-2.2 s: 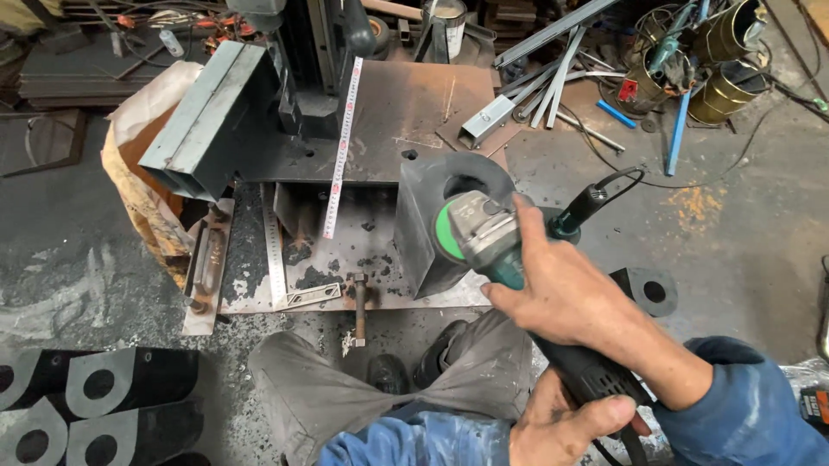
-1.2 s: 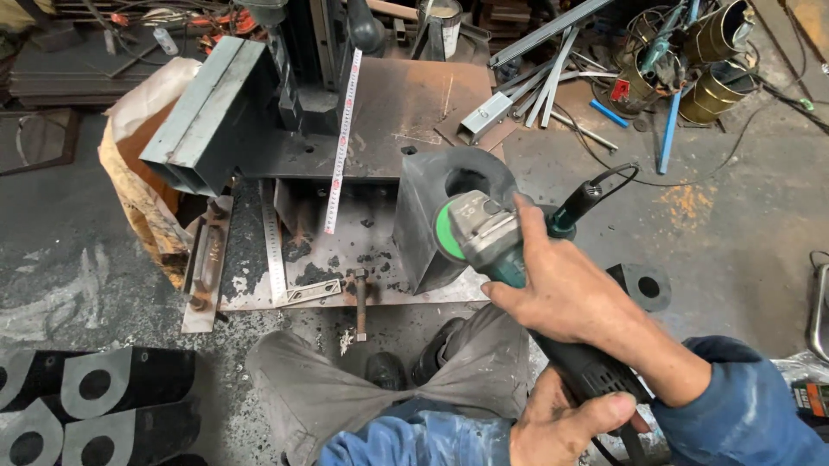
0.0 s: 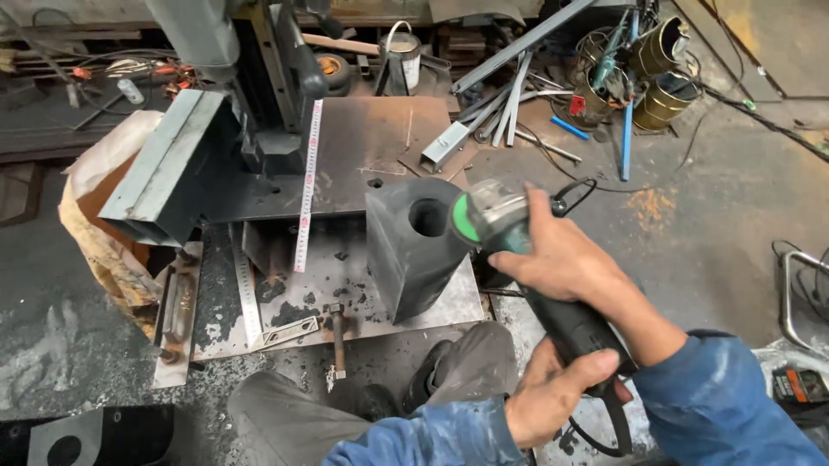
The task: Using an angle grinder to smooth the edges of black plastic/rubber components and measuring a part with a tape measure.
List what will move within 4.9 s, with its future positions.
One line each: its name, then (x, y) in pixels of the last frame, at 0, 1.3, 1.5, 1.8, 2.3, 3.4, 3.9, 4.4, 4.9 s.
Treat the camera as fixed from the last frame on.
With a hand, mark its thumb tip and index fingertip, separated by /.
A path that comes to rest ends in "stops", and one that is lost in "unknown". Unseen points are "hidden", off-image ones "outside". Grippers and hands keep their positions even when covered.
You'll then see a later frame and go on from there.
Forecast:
angle grinder with green disc: (541, 274) (512, 291) (510, 288) (511, 285) (533, 287) (530, 283) (530, 270) (538, 262) (528, 278)
left hand: (607, 362)/(618, 360) (589, 376)/(597, 363) (584, 370)/(592, 363) (586, 369)/(589, 369) (601, 379)/(598, 371) (602, 374)/(601, 376) (599, 348)/(606, 338) (614, 341)/(618, 341) (612, 362)/(613, 361)
right hand: (494, 263)/(534, 184) (464, 279)/(499, 191) (462, 277)/(495, 194) (469, 274)/(507, 187) (485, 276)/(524, 191) (481, 270)/(526, 185) (486, 258)/(521, 178) (497, 254)/(532, 175) (483, 267)/(519, 181)

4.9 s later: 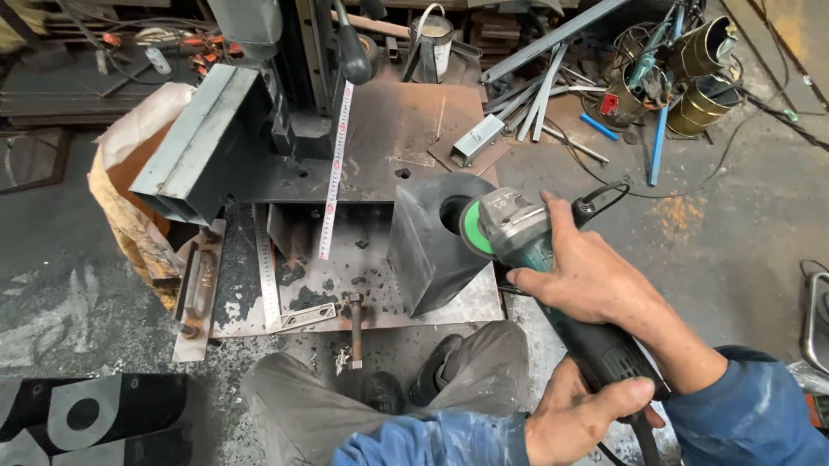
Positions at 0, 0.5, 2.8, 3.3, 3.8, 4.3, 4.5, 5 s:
angle grinder with green disc: (557, 291) (558, 292) (531, 311) (556, 307) (579, 298) (564, 297) (577, 278) (572, 302)
left hand: (640, 387)/(639, 385) (640, 384)/(644, 378) (617, 416)/(631, 361) (638, 407)/(621, 381) (650, 387)/(648, 387) (637, 387)/(636, 363) (648, 366)/(653, 362) (651, 396)/(646, 374)
right hand: (511, 275)/(555, 189) (511, 275)/(551, 194) (488, 298)/(525, 201) (505, 289)/(541, 201) (529, 274)/(578, 194) (515, 274)/(560, 190) (530, 260)/(577, 186) (530, 280)/(570, 199)

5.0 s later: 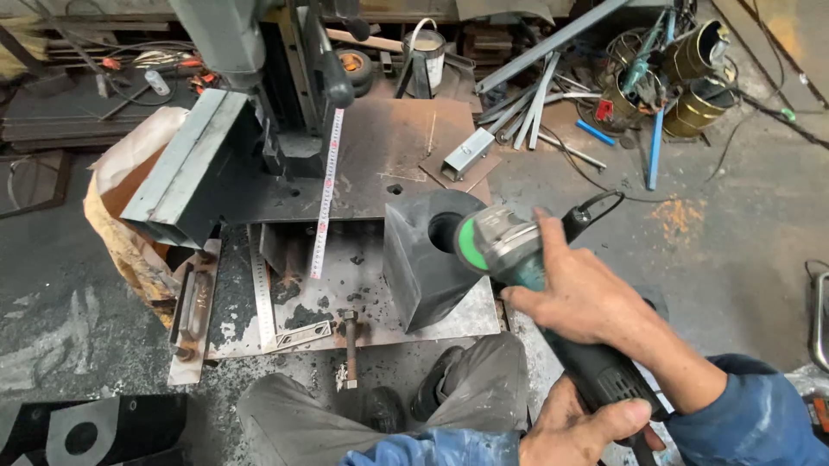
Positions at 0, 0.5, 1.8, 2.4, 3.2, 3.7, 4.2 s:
angle grinder with green disc: (552, 313) (542, 313) (531, 332) (539, 327) (534, 318) (531, 322) (534, 332)
left hand: (634, 411)/(631, 386) (619, 407)/(613, 375) (616, 421)/(604, 390) (627, 425)/(614, 387) (608, 406)/(601, 372) (603, 408)/(597, 377) (607, 424)/(596, 391)
right hand: (507, 292)/(547, 207) (489, 295)/(525, 202) (481, 316)/(510, 217) (489, 312)/(525, 211) (486, 298)/(519, 212) (486, 304)/(518, 218) (493, 310)/(523, 219)

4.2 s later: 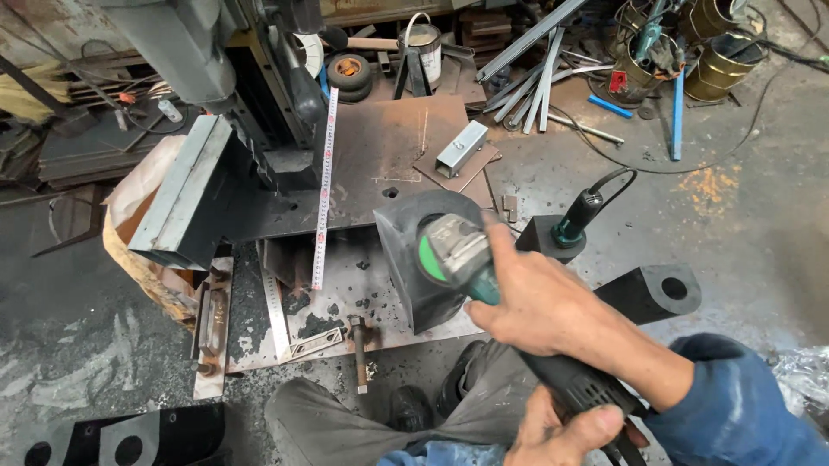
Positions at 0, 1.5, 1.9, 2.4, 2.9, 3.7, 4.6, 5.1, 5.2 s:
angle grinder with green disc: (521, 326) (520, 335) (544, 316) (525, 335) (531, 321) (501, 299) (541, 311) (586, 371) (572, 376)
left hand: (603, 416)/(596, 379) (608, 427)/(615, 379) (632, 409)/(620, 370) (616, 425)/(618, 380) (618, 411)/(606, 367) (580, 375)/(572, 344) (620, 401)/(611, 362) outside/(546, 384) (552, 459)/(554, 394)
right hand: (471, 308)/(497, 210) (472, 321)/(491, 218) (497, 298)/(528, 205) (482, 321)/(496, 221) (485, 305)/(507, 208) (456, 289)/(471, 196) (496, 293)/(532, 206) (585, 342)/(606, 333) (573, 350)/(586, 348)

